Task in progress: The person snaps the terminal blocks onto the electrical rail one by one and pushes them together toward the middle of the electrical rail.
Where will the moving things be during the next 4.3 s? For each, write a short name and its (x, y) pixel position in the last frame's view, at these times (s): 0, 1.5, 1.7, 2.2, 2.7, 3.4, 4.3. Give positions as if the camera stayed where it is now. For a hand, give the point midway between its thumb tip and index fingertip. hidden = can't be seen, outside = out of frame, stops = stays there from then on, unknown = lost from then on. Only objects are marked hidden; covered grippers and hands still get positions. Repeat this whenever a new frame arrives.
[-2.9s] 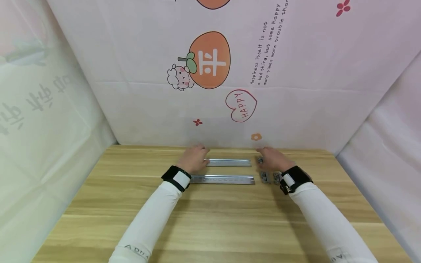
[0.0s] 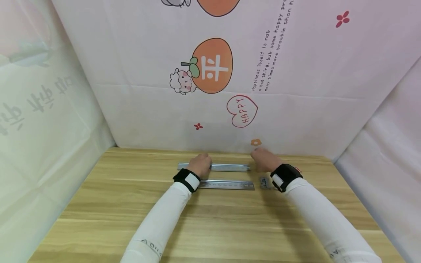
grey terminal block: hidden (228, 161) (224, 162) (216, 163) stops
right hand: (262, 165) (231, 158) (228, 158) (220, 160) (218, 160) (217, 162) (216, 163)

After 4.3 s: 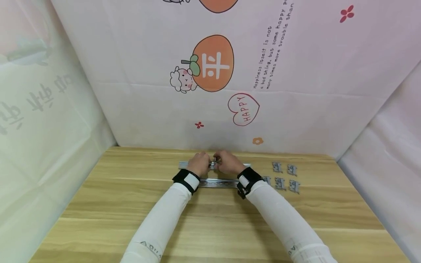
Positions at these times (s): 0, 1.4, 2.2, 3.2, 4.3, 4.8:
right hand: (218, 162) (218, 162) (229, 159) (271, 165) (279, 167) (279, 168)

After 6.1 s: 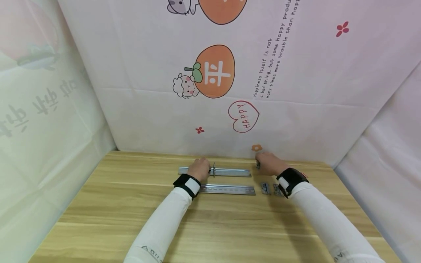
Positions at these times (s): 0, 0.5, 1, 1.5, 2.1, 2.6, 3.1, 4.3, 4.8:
grey terminal block: (258, 162) (245, 164) (230, 166) (220, 168) (218, 168) stops
right hand: (262, 168) (248, 164) (233, 164) (224, 165) (221, 165) (221, 167) stops

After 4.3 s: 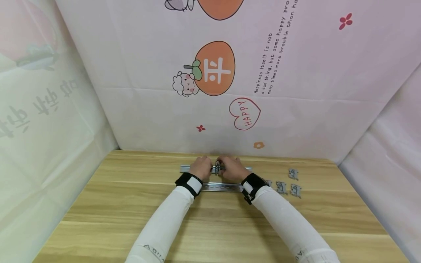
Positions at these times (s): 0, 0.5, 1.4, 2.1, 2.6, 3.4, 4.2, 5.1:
grey terminal block: (293, 174) (293, 174) (293, 174) (292, 172) (291, 171) (291, 173) hidden (244, 160)
right hand: (223, 167) (222, 167) (243, 162) (287, 169) (290, 173) (296, 177) (286, 166) (246, 159)

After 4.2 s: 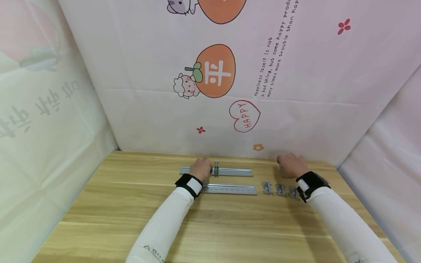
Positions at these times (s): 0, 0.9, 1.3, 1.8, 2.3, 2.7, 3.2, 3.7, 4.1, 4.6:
grey terminal block: hidden (244, 162) (230, 163) (223, 166) (220, 167) stops
right hand: (285, 168) (246, 161) (233, 161) (226, 164) (224, 165) (223, 168) (223, 169) (223, 169) (222, 168) (224, 171)

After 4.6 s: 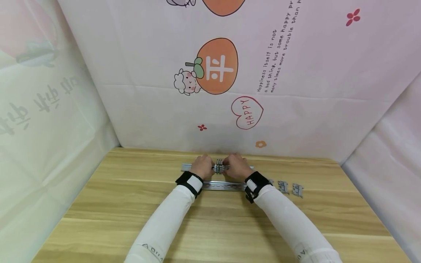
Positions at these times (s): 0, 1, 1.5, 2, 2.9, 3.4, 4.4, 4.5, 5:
grey terminal block: (270, 184) (270, 184) (270, 184) (270, 184) (268, 184) (269, 186) (227, 181) (224, 182) (219, 183)
left hand: (216, 171) (218, 171) (218, 170) (218, 170) (217, 186) stops
right hand: (226, 169) (224, 170) (225, 169) (245, 171) (269, 189) (272, 193) (230, 178) (228, 178) (222, 180)

